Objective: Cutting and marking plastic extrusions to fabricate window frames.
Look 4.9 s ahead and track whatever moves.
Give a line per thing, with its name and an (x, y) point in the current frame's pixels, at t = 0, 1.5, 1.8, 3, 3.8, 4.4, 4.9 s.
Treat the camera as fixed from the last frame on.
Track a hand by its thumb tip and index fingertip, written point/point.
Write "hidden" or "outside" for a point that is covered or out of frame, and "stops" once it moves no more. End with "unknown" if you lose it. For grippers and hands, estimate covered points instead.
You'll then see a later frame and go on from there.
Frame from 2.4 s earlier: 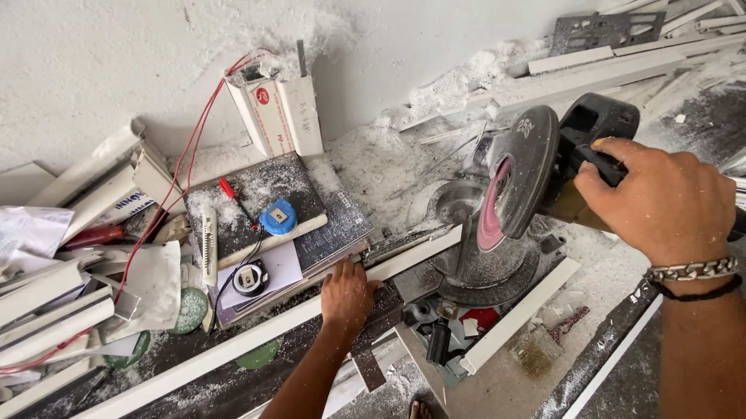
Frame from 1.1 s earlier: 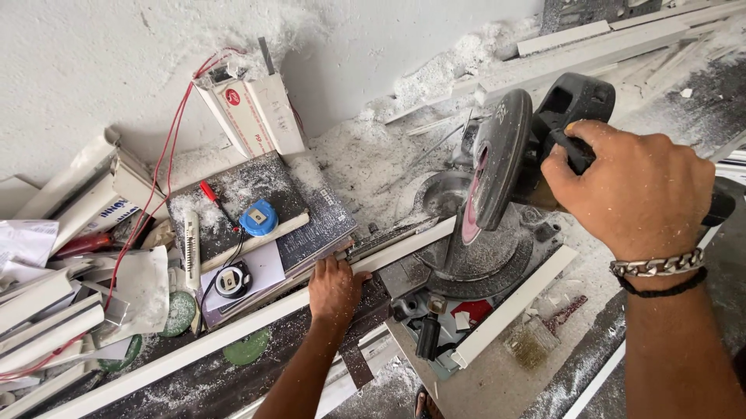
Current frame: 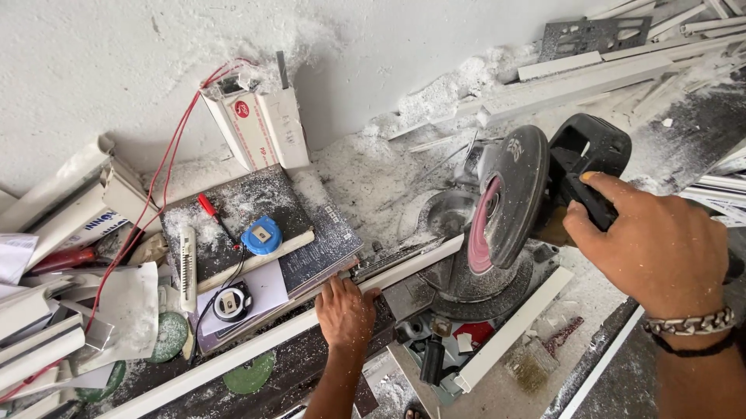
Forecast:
long white plastic strip: (274, 339) (239, 349) (242, 348) (244, 347) (248, 345) stops
miter saw with pink blade: (539, 192) (518, 207) (518, 206) (513, 206) (513, 208) (513, 209) (514, 215)
right hand: (582, 209)/(600, 185) (560, 246)/(579, 220) (558, 246)/(579, 221) (554, 255)/(573, 232) (551, 261)/(568, 233) (548, 265)/(565, 237) (545, 275)/(562, 249)

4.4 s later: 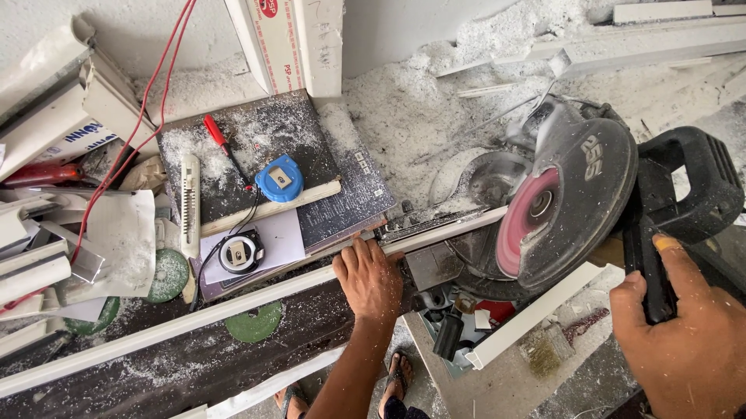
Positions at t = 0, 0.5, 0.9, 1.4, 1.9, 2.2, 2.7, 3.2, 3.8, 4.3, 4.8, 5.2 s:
miter saw with pink blade: (604, 198) (599, 204) (592, 208) (585, 215) (626, 196) (628, 196) (611, 200) (608, 200) (600, 203) (595, 205) (577, 217) (674, 185)
left hand: (396, 250)/(367, 243) (395, 252)/(367, 243) (396, 252)/(366, 240) (395, 251)/(367, 240) (398, 251)/(368, 241) (399, 251)/(370, 240) (395, 252)/(369, 238) (397, 252)/(368, 238) (398, 250)/(368, 240) (398, 249)/(369, 240) (399, 248)/(368, 238) (380, 270)/(364, 244)
right hand: (638, 277)/(670, 245) (624, 286)/(656, 259) (607, 297)/(646, 262) (589, 302)/(625, 270) (666, 255)/(692, 229) (691, 242)/(714, 214) (656, 267)/(688, 244) (649, 276)/(673, 254) (628, 286)/(655, 261) (620, 297)/(646, 271) (584, 302)/(608, 278) outside

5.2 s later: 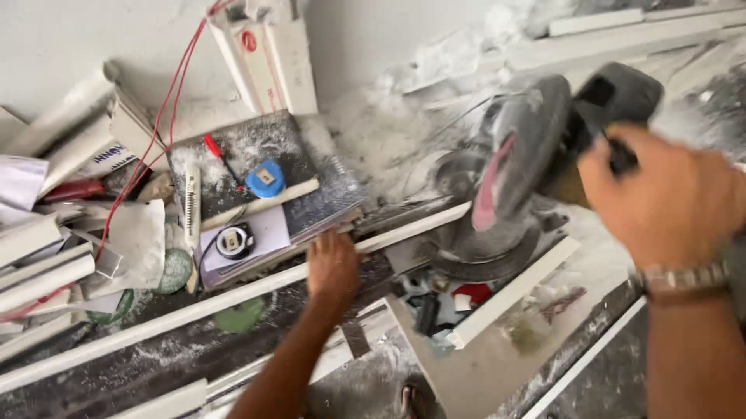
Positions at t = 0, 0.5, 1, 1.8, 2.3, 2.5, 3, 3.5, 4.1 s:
long white plastic strip: (239, 296) (242, 333) (362, 392) (461, 372) (460, 372) (459, 376) (461, 373) (464, 373) (470, 372)
miter saw with pink blade: (550, 145) (614, 122) (637, 134) (600, 143) (590, 137) (587, 136) stops
left hand: (356, 261)/(341, 240) (303, 315)/(299, 282) outside/(341, 391) (478, 341)/(476, 371) (475, 338)/(477, 370) (475, 336)/(476, 367) (476, 333)/(477, 359) (484, 334)/(479, 355) (491, 333)/(482, 356)
right hand: (602, 151)/(620, 139) (667, 17)/(682, 33) (653, 55)/(679, 61) (629, 84)/(656, 71) (634, 74)/(645, 74) (629, 73)/(644, 75) (631, 73)/(644, 75) (633, 69)/(641, 71) (639, 75)/(641, 74)

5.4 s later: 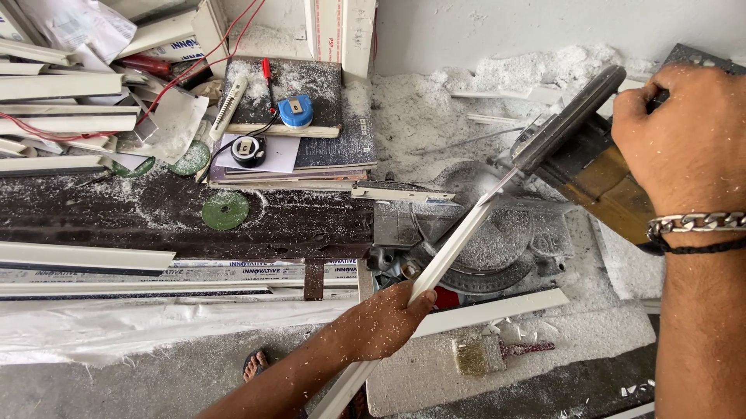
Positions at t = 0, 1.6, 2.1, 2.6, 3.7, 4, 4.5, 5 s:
long white plastic strip: (394, 321) hidden outside (22, 204) (334, 298) (329, 305) (334, 305) (336, 303)
miter saw with pink blade: (585, 151) hidden hidden hidden (563, 156) (562, 166) stops
right hand: (653, 102)/(656, 104) outside unknown

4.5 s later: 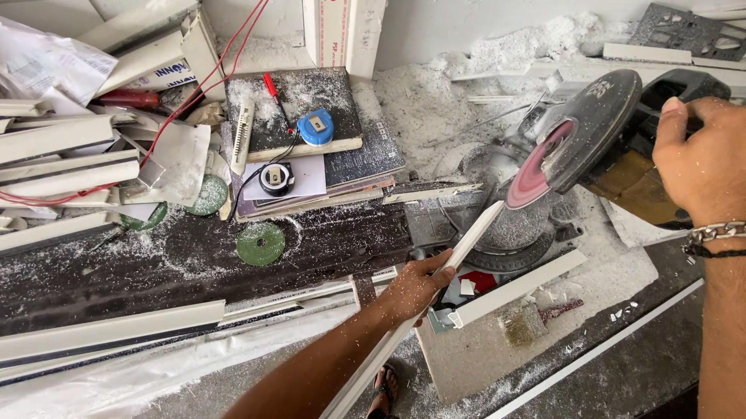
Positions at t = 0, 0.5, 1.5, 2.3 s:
long white plastic strip: (408, 317) (412, 315) (421, 314) (432, 306)
left hand: (454, 268)/(447, 251) (453, 267)/(452, 249) (460, 270)/(460, 251) (460, 268)/(463, 249)
right hand: (676, 117)/(682, 125) (671, 109)/(682, 123) (690, 113)/(688, 127) (685, 107)/(697, 128)

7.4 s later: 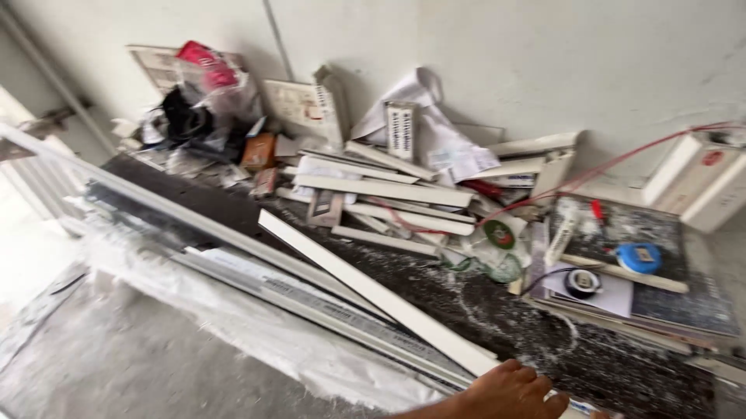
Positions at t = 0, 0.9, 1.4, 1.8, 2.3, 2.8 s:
long white plastic strip: (449, 346) (554, 341) (587, 361) (566, 356) (565, 356) (579, 340)
left hand: outside/(576, 398) (646, 388)/(635, 374) (638, 390)/(625, 374) (634, 389)/(617, 374) (628, 390)/(608, 375) (642, 375)/(629, 359)
right hand: outside/(596, 376) outside (731, 386)/(737, 408) (723, 388)/(729, 409) (730, 389)/(736, 391) outside

